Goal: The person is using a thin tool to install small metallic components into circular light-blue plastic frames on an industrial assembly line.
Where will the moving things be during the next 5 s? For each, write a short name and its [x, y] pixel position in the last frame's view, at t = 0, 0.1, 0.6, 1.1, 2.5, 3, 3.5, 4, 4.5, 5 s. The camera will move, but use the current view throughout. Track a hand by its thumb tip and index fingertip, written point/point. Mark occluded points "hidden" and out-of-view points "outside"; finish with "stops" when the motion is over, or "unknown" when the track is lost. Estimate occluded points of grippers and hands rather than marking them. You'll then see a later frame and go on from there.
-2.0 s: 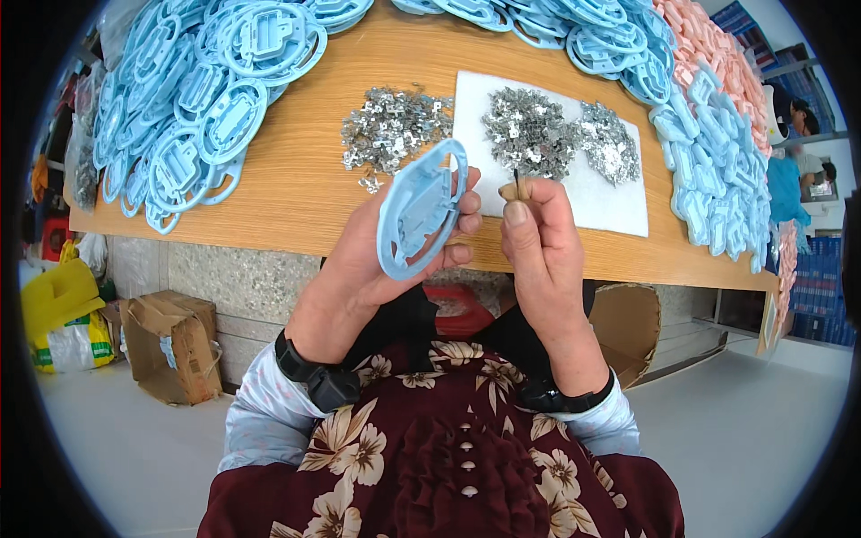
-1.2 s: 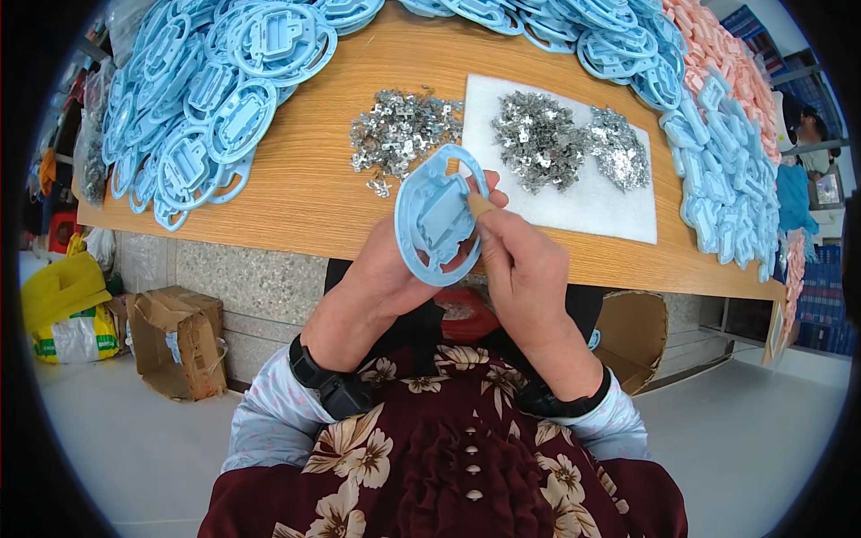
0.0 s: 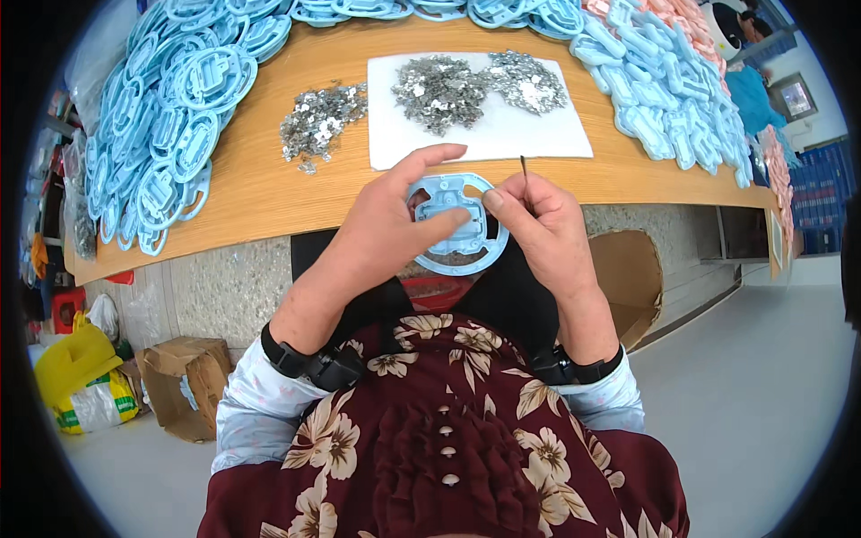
light-blue round plastic frame: [455, 223] [479, 227] [613, 273] hidden hidden hidden hidden hidden hidden hidden
light-blue round plastic frame: hidden hidden hidden [371, 1] [427, 214] [430, 207] [433, 193] [411, 187] [411, 192] [399, 128]
thin metal tool: [526, 180] [561, 191] [652, 281] hidden [505, 125] [501, 109] [498, 130] [458, 143] [440, 152] [469, 131]
small metal contact clip: hidden hidden hidden hidden hidden hidden [467, 153] [445, 167] stops
left hand: [460, 216]/[460, 153] [440, 187]/[445, 144] [399, 155]/[411, 141] [378, 25]/[390, 17] [423, 175]/[436, 180] [424, 167]/[438, 173] [449, 152]/[447, 151] [401, 148]/[414, 146] [398, 153]/[413, 145] [361, 133]/[362, 106]
right hand: [492, 196]/[492, 209] [526, 207]/[523, 217] [647, 276]/[643, 276] [610, 199]/[600, 194] [502, 129]/[504, 119] [496, 122]/[500, 120] [480, 148]/[484, 151] [458, 165]/[464, 161] [450, 168]/[464, 167] [450, 168]/[449, 171]

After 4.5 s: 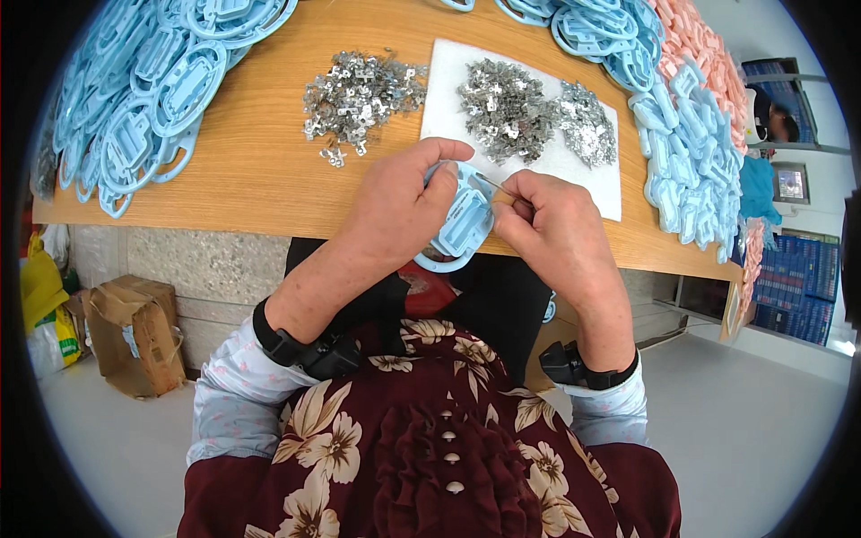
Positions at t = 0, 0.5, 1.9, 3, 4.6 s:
light-blue round plastic frame: [448, 217] [470, 151] [463, 214] [485, 240] [350, 275]
thin metal tool: [496, 186] [543, 181] [542, 189] hidden [380, 165]
left hand: [447, 169]/[462, 161] [424, 142]/[429, 104] [467, 199]/[465, 167] [473, 208]/[499, 227] [357, 255]/[372, 216]
right hand: [505, 210]/[516, 210] [510, 215]/[505, 214] [512, 190]/[518, 187] [506, 211]/[523, 177] [382, 173]/[381, 159]

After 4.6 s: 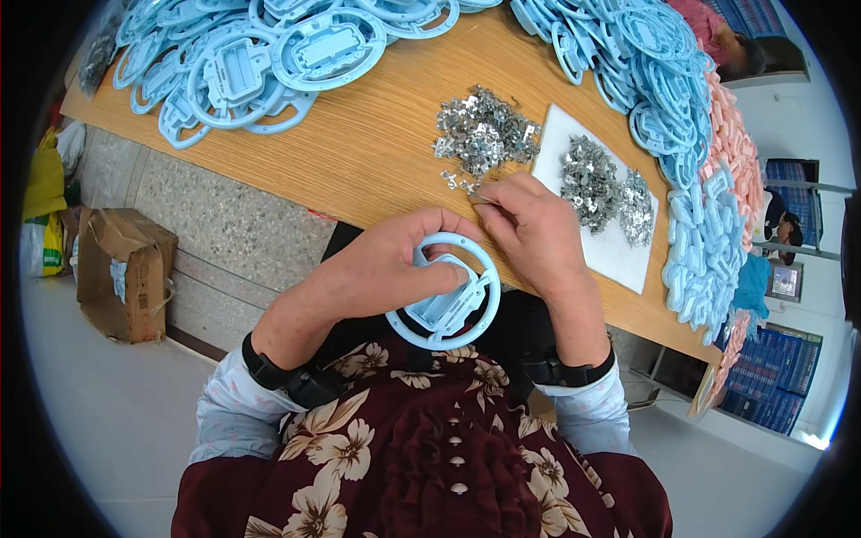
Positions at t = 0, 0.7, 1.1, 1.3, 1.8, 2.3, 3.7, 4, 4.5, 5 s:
light-blue round plastic frame: [443, 292] [447, 289] [440, 297] [436, 292] [476, 291] [490, 288] [514, 280] [515, 275] stops
thin metal tool: [484, 200] [483, 192] [471, 185] [530, 200] [631, 251] [626, 247] [567, 232] [574, 244] [547, 238] [549, 238]
small metal contact clip: hidden hidden [450, 176] [517, 190] hidden hidden hidden hidden hidden hidden
small metal contact clip: hidden hidden hidden hidden hidden [610, 240] [546, 248] [544, 236] hidden hidden
left hand: [460, 277]/[474, 245] [446, 235]/[474, 233] [448, 250]/[468, 250] [442, 244]/[462, 245] [486, 241]/[504, 247] [499, 238]/[512, 246] [542, 248]/[534, 245] [533, 229]/[533, 231] [521, 218]/[523, 214] [520, 216]/[521, 216]
right hand: [484, 208]/[487, 196] [479, 198]/[486, 191] [474, 193]/[473, 179] [528, 200]/[529, 185] [624, 246]/[631, 239] [614, 246]/[619, 240] [555, 255]/[561, 248] [553, 245]/[549, 242] [545, 260]/[554, 256] [536, 259]/[545, 255]

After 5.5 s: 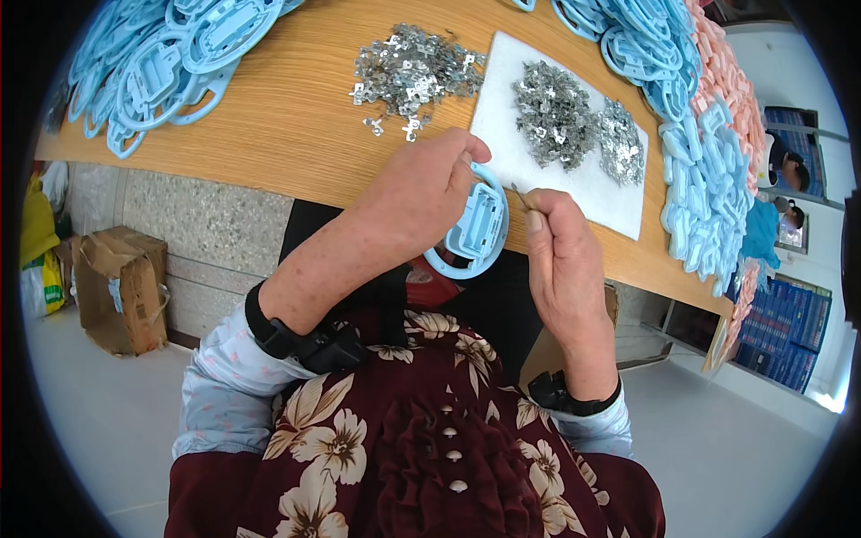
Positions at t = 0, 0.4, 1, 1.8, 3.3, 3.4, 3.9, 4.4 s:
light-blue round plastic frame: [465, 221] [465, 220] [465, 221] [497, 245] [502, 198] [528, 208] [441, 230] [443, 231]
thin metal tool: [522, 198] [488, 184] [487, 186] [555, 188] hidden hidden [564, 168] [554, 154]
left hand: [468, 152]/[475, 156] [468, 153]/[473, 157] [468, 154]/[473, 158] [486, 199]/[506, 188] [494, 172]/[509, 172] [496, 190]/[507, 172] [453, 197]/[457, 196] [452, 189]/[458, 191]
right hand: [523, 222]/[522, 200] [522, 228]/[507, 202] [520, 224]/[507, 202] [547, 205]/[520, 198] [522, 261]/[548, 222] [526, 267]/[553, 222] [539, 182]/[543, 163] [538, 159]/[543, 146]

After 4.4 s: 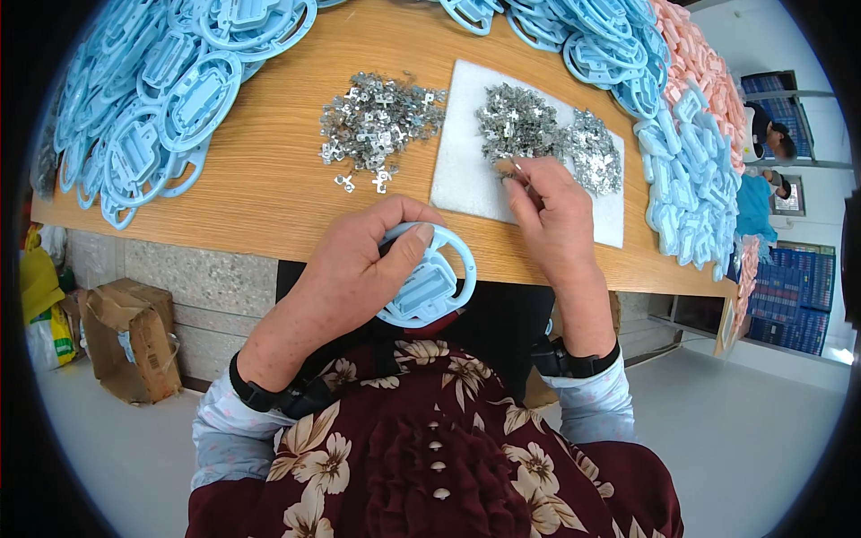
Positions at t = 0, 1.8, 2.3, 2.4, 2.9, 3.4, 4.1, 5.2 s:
light-blue round plastic frame: [422, 274] [415, 308] [383, 314] [379, 303] [382, 276] [421, 241] stops
thin metal tool: [525, 179] hidden [400, 171] [422, 165] [455, 185] [508, 228] [466, 198] [453, 222]
small metal contact clip: [381, 180] [381, 180] [381, 180] [395, 184] [401, 215] [456, 222] [448, 220] hidden
left hand: [426, 234]/[433, 233] [425, 252]/[436, 256] [390, 260]/[403, 265] [382, 243]/[394, 248] [394, 214]/[395, 219] [407, 183]/[423, 181] [433, 208]/[419, 185] [429, 204]/[419, 188]
right hand: [510, 186]/[513, 173] [512, 185]/[517, 180] [397, 191]/[414, 181] [408, 197]/[425, 187] [426, 222]/[438, 214] [468, 227]/[475, 225] [461, 229]/[474, 223] [476, 237]/[470, 232]

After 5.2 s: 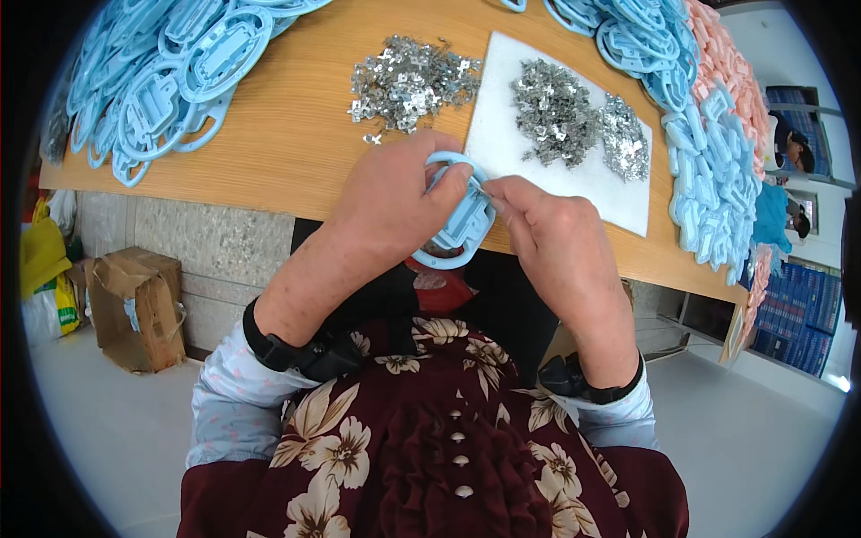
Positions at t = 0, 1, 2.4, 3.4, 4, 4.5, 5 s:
light-blue round plastic frame: [451, 211] [468, 217] [516, 261] hidden hidden hidden hidden
light-blue round plastic frame: hidden hidden outside outside outside [605, 261] [533, 256]
thin metal tool: [484, 192] [549, 193] [586, 231] [640, 256] [636, 258] [621, 237] [565, 180]
left hand: [460, 172]/[450, 156] [484, 199]/[506, 186] [546, 219]/[565, 230] [490, 10]/[503, 5] outside [524, 284]/[571, 273] [496, 204]/[508, 196]
right hand: [507, 209]/[500, 204] [552, 213]/[535, 201] [554, 254]/[542, 253] [638, 264]/[635, 257] [624, 258]/[619, 253] [608, 241]/[580, 226] [558, 185]/[565, 167]

